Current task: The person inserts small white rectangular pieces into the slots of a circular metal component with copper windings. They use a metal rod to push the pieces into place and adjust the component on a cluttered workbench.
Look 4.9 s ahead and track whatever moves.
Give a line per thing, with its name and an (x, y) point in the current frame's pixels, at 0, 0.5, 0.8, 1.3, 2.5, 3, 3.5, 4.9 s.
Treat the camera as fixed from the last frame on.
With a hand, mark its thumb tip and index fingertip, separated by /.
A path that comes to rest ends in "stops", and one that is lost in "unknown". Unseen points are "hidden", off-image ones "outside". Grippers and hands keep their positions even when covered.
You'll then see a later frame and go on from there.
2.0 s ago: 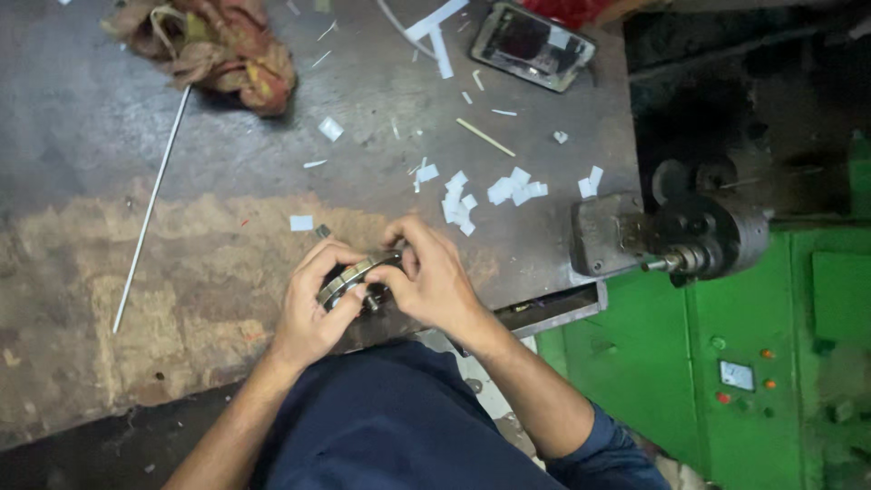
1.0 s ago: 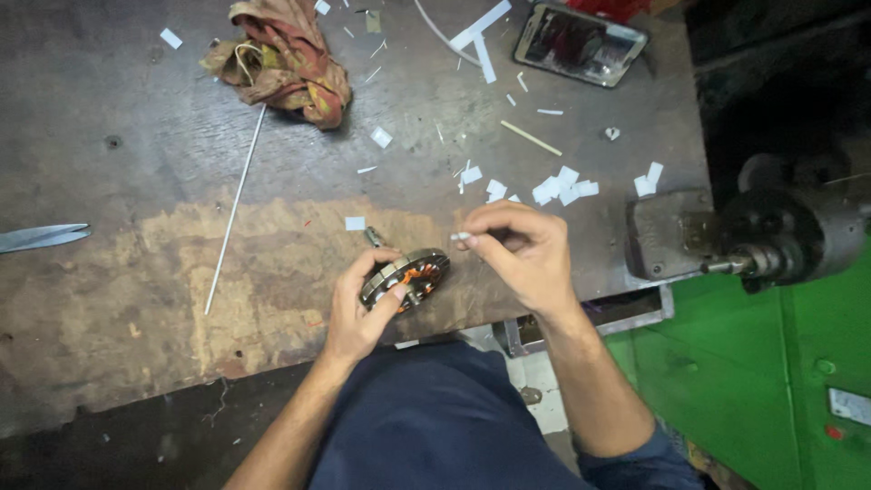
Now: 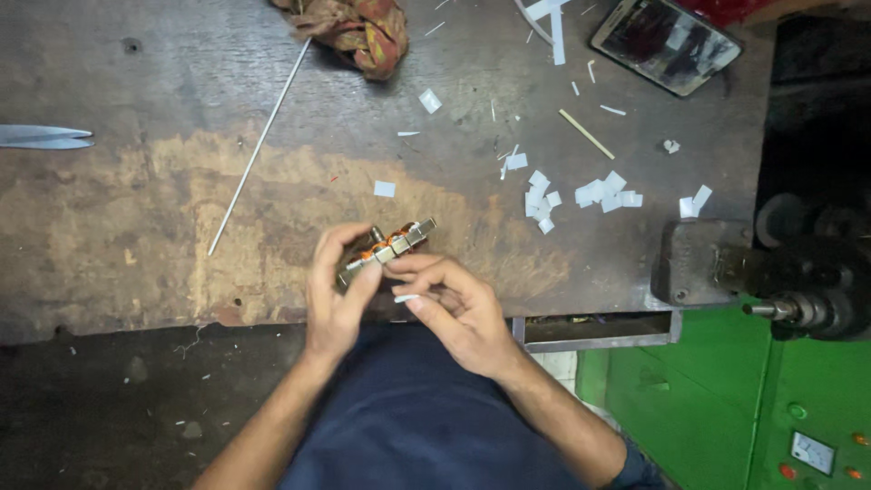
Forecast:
round metal stator with copper windings and shaft: (385, 253) (378, 232) (376, 232) (382, 237) (411, 270) (413, 273) (385, 238) (400, 240)
small white insulation paper piece: (406, 298) (417, 234) (405, 230) (415, 240) (424, 286) (424, 297) hidden hidden
left hand: (375, 266)/(367, 229) (349, 228)/(371, 207) (366, 239)/(372, 213) (392, 243)/(386, 226) (412, 287)/(415, 256) (415, 292)/(418, 261) (395, 250)/(384, 217) (395, 253)/(406, 225)
right hand: (418, 301)/(414, 292) (434, 241)/(431, 235) (424, 236)/(419, 233) (424, 236)/(424, 237) (439, 271)/(462, 248) (443, 273)/(465, 260) (563, 207)/(576, 197) (562, 217)/(569, 215)

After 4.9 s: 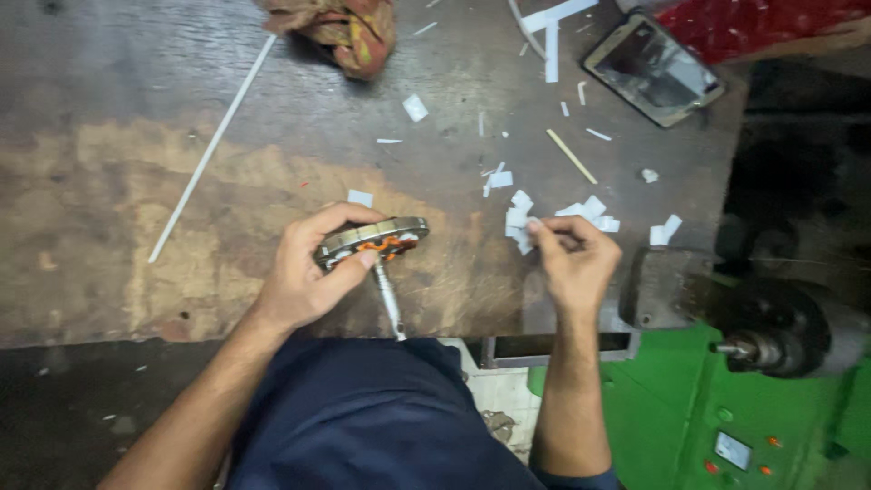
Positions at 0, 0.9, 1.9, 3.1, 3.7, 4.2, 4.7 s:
round metal stator with copper windings and shaft: (372, 242) (381, 242) (409, 266) (404, 283) (401, 281) (394, 264) (349, 218)
small white insulation paper piece: (532, 223) (413, 251) (434, 279) hidden hidden hidden hidden
left hand: (366, 256)/(380, 226) (386, 254)/(388, 226) (405, 289)/(413, 254) (398, 312)/(414, 276) (397, 308)/(409, 275) (392, 283)/(401, 252) (354, 231)/(356, 196)
right hand: (536, 224)/(542, 223) (429, 250)/(427, 251) (438, 273)/(466, 259) (435, 285)/(448, 274) (433, 281)/(445, 273) (421, 263)/(428, 248) (516, 207)/(525, 198)

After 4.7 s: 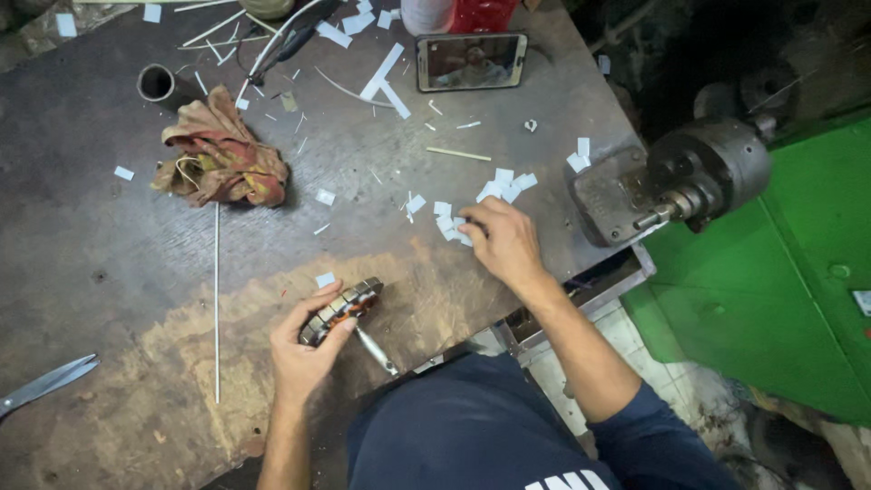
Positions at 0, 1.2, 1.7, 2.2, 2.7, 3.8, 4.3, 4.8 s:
round metal stator with copper windings and shaft: (342, 312) (356, 293) (373, 298) (384, 296) (420, 323) (376, 312) (341, 279) (370, 244)
small white insulation paper piece: (460, 222) (370, 294) (387, 295) hidden hidden hidden hidden hidden
left hand: (350, 319)/(338, 293) (357, 306)/(358, 274) (378, 306)/(379, 272) (389, 309)/(386, 270) (421, 348)/(419, 307) (383, 326)/(363, 298) (340, 277)/(334, 261) (419, 404)/(418, 399)
right hand: (464, 224)/(466, 213) (395, 290)/(381, 290) (410, 293)/(397, 293) (411, 296)/(398, 299) (449, 329)/(463, 297) (408, 305)/(397, 283) (368, 279)/(358, 256) (384, 218)/(377, 194)

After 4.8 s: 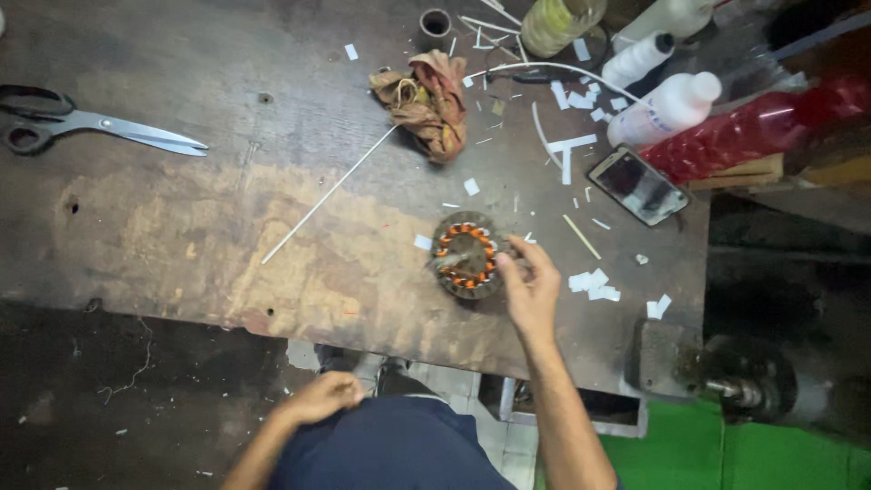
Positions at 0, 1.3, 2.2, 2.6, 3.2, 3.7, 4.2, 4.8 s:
round metal stator with copper windings and shaft: (468, 256) (523, 310) (516, 296) (513, 291) (514, 290) (517, 291) (515, 293) (510, 287)
left hand: (384, 408)/(381, 403) (383, 463)/(378, 458) (375, 456)/(370, 449) (373, 444)/(370, 439) (381, 438)/(381, 435) (390, 433)/(394, 432) (389, 422)/(399, 418) (410, 423)/(392, 433)
right hand: (497, 247)/(505, 227) (561, 315)/(567, 304) (557, 295)/(558, 287) (556, 287)/(555, 280) (555, 289)/(556, 281) (557, 291)/(556, 284) (554, 294)/(554, 286) (559, 286)/(557, 273)

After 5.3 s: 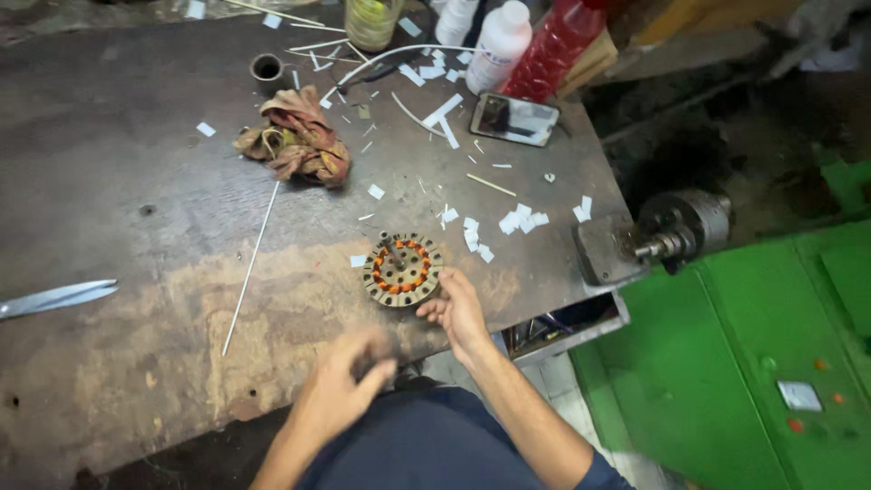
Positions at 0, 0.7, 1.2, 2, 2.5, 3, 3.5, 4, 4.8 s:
round metal stator with copper windings and shaft: (403, 269) (390, 285) (393, 281) (418, 339) (420, 344) (424, 349) (426, 337) (433, 333) (419, 330)
left hand: (388, 362)/(381, 332) (397, 330)/(399, 281) (390, 408)/(339, 190) (384, 474)/(460, 265) (359, 460)/(460, 286) (371, 470)/(467, 307) (380, 434)/(471, 297) (401, 434)/(480, 298) (379, 400)/(480, 336)
right hand: (439, 263)/(425, 265) (426, 279)/(399, 274) (462, 323)/(421, 285) (543, 410)/(488, 377) (510, 385)/(496, 357) (513, 460)/(485, 404) (532, 461)/(550, 442) (500, 461)/(508, 455) (509, 376)/(508, 368)

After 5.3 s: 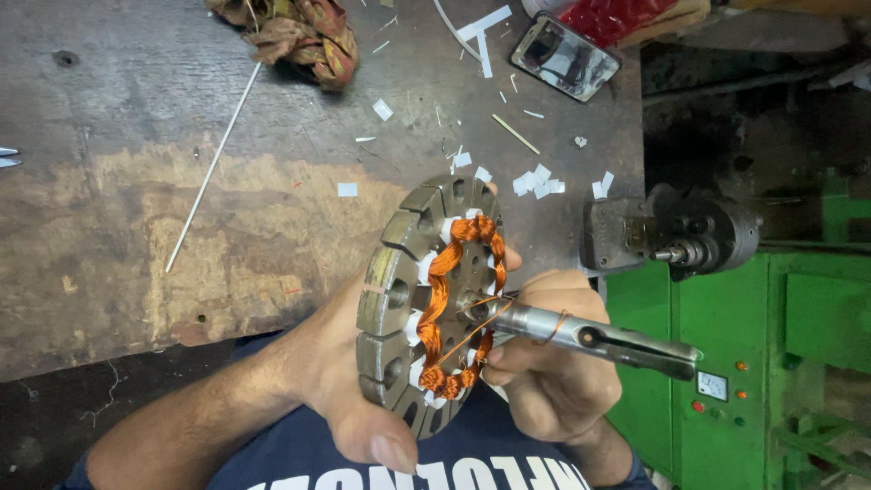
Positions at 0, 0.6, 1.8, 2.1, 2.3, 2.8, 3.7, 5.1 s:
round metal stator with copper windings and shaft: (435, 306) (428, 320) (412, 294) (423, 294) (429, 297) (461, 332) (435, 310) (414, 290)
left hand: (381, 450)/(490, 260) (399, 476)/(467, 225) (395, 445)/(450, 261) (394, 437)/(448, 240) (415, 440)/(446, 208) (422, 459)/(466, 226) (439, 461)/(444, 191) (406, 428)/(434, 204)
right hand: (493, 373)/(508, 357) (477, 352)/(509, 330) (492, 318)/(503, 339) (487, 321)/(487, 330) (477, 324)/(487, 314) (484, 304)/(463, 319) (472, 331)/(475, 320) (467, 309)/(477, 315)

